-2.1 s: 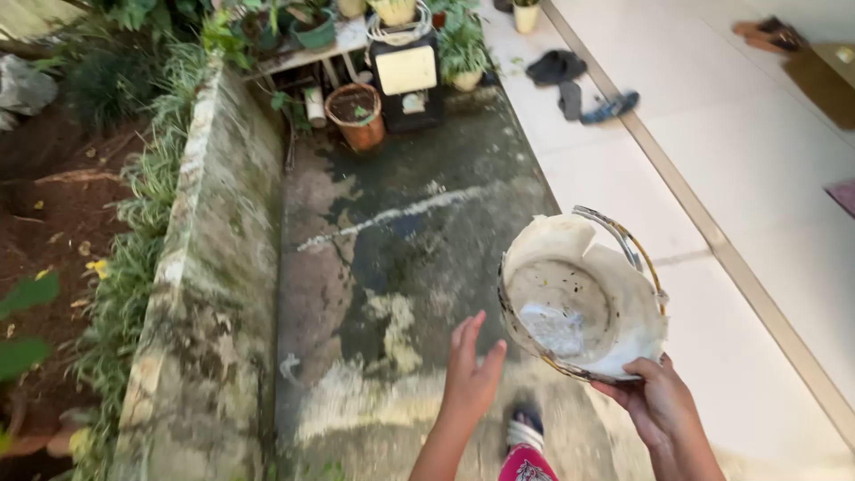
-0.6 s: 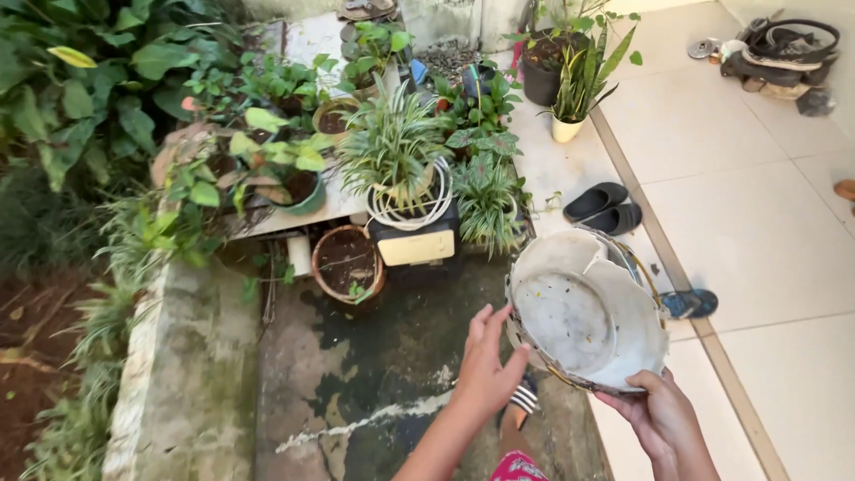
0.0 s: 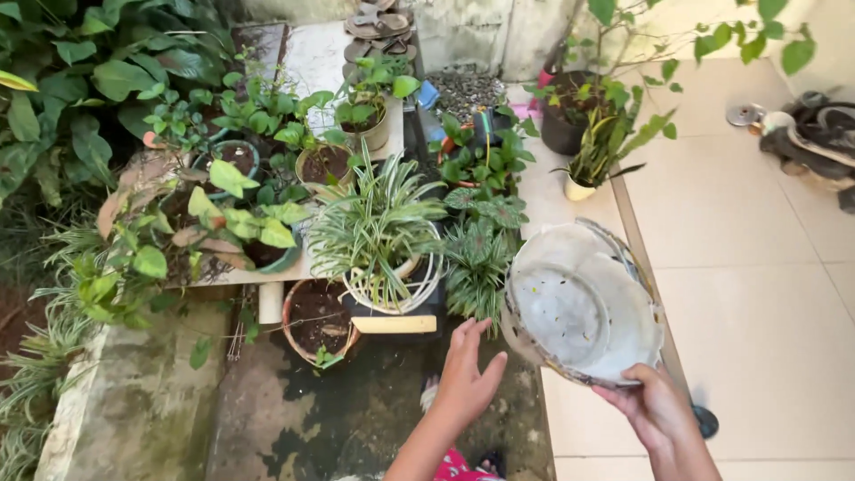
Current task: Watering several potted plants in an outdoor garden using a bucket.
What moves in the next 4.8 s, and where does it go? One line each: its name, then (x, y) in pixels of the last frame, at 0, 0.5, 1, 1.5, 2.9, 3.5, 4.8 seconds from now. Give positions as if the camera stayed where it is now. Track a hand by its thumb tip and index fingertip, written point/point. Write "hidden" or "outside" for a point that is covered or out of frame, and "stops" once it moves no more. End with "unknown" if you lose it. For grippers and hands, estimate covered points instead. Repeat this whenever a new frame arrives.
small white bucket with broken rim: (583, 303) (566, 183) (547, 81) (537, 74) (540, 165) (565, 173) (566, 160)
left hand: (502, 357)/(487, 321) (499, 233)/(490, 215) (484, 201)/(472, 190) (495, 184)/(480, 178) (500, 202)/(485, 199) (489, 213)/(475, 208) (506, 223)/(489, 220)
right hand: (627, 370)/(622, 345) (608, 222)/(602, 223) (585, 94)/(580, 95) (570, 68)/(568, 71) (575, 154)/(576, 150) (591, 167)/(599, 156) (590, 157)/(599, 144)

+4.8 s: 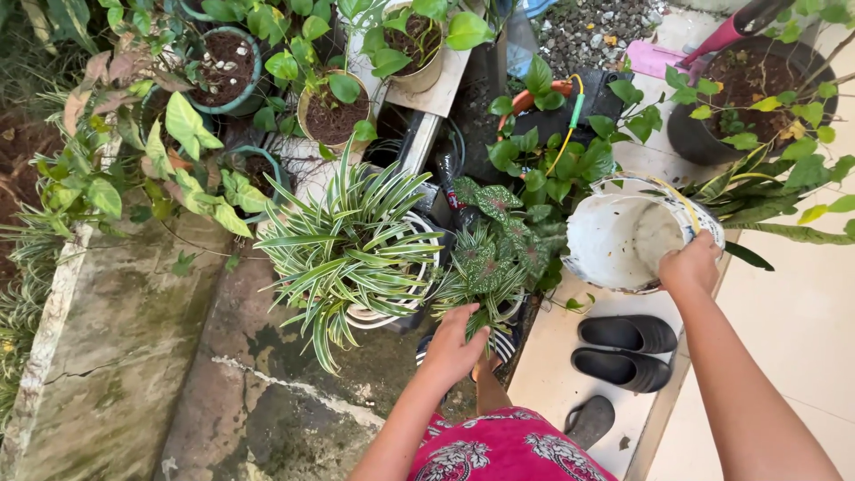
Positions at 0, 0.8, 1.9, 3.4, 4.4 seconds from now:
small white bucket with broken rim: (641, 234) (647, 229) (584, 263) (605, 313) (623, 279)
left hand: (484, 330)/(473, 304) (486, 331)/(474, 306) (452, 355)/(443, 329) (405, 420)/(403, 392) (401, 422)/(398, 391)
right hand: (674, 253)/(702, 236) (673, 247)/(703, 226) (604, 283)/(627, 250) (614, 336)/(651, 310) (628, 311)/(672, 288)

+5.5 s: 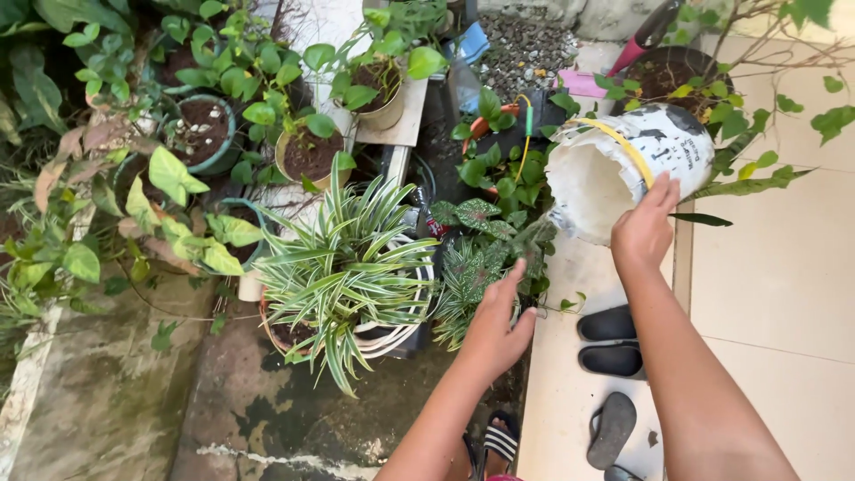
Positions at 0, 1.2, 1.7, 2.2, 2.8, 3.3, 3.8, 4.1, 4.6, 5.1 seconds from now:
small white bucket with broken rim: (628, 172) (612, 140) (557, 241) (462, 395) outside outside outside outside outside outside
left hand: (534, 313)/(517, 259) (485, 376)/(464, 340) (437, 425)/(420, 395) outside/(364, 465) outside outside outside outside outside outside
right hand: (635, 211)/(668, 173) (623, 207)/(648, 156) (611, 265)/(602, 238) (511, 401)/(512, 383) outside outside outside outside outside outside

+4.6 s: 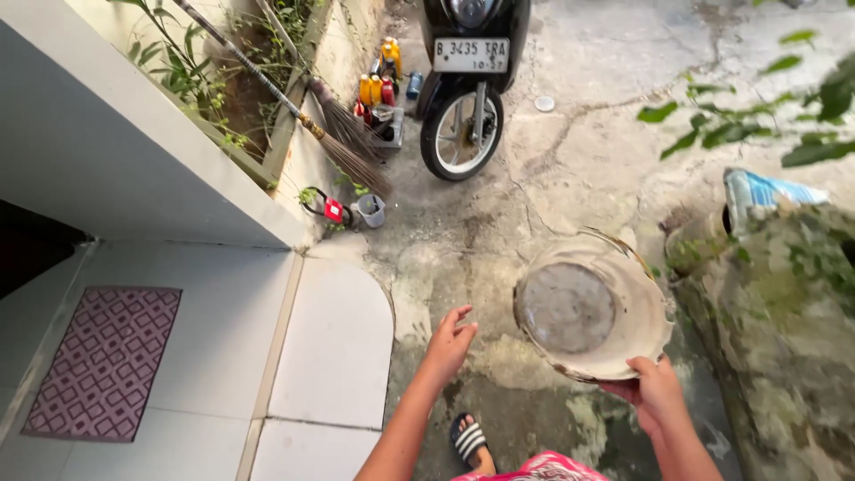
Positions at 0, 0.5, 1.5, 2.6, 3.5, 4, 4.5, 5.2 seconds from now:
small white bucket with broken rim: (592, 307) (589, 210) (578, 100) outside outside outside outside outside
left hand: (474, 326)/(468, 307) (483, 253)/(478, 240) (516, 98)/(512, 90) outside outside outside outside outside
right hand: (631, 358)/(629, 344) (625, 249)/(624, 240) (601, 119)/(603, 120) (680, 4)/(684, 9) outside outside outside outside

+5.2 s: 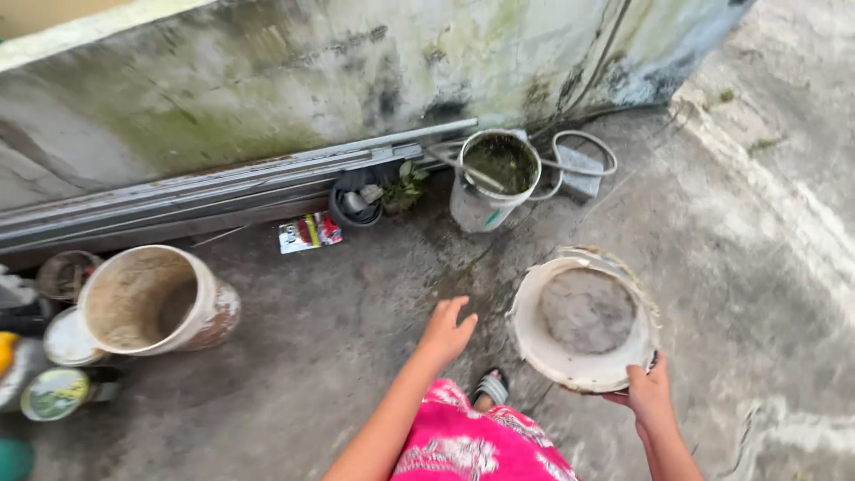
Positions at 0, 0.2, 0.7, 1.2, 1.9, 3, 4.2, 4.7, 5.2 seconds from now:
small white bucket with broken rim: (585, 321) (595, 272) (569, 181) (524, 138) (501, 158) (499, 162) (520, 80) (468, 73) (357, 232)
left hand: (475, 317)/(465, 297) (506, 278)/(495, 261) (481, 199)/(471, 192) (499, 187)/(486, 183) (517, 200)/(505, 199) (524, 185)/(512, 181) (510, 187)/(496, 187) (482, 202)/(464, 202) (418, 328)/(396, 336)
right hand: (629, 364)/(644, 340) (643, 305)/(651, 282) (602, 191)/(613, 165) (539, 152)/(533, 128) (525, 179)/(509, 159) (526, 167)/(512, 149) (561, 90)/(552, 75) (519, 81)/(502, 64) (415, 206)/(385, 198)

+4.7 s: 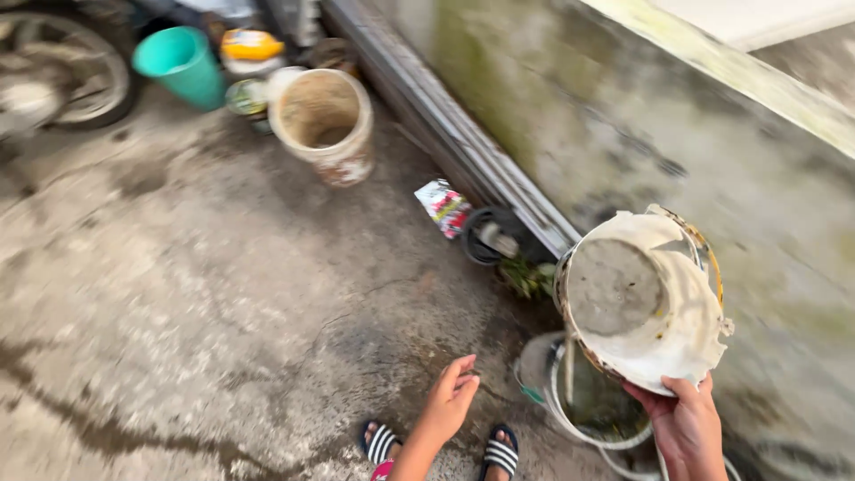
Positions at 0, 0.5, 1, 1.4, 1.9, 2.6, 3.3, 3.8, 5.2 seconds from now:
small white bucket with broken rim: (641, 299) (354, 249) (82, 271) outside outside outside outside outside outside
left hand: (476, 380)/(472, 356) (267, 355)/(263, 334) (34, 424)/(26, 409) outside outside outside outside outside outside
right hand: (665, 378)/(684, 343) (397, 300)/(404, 262) (135, 285)/(141, 261) outside outside outside outside outside outside

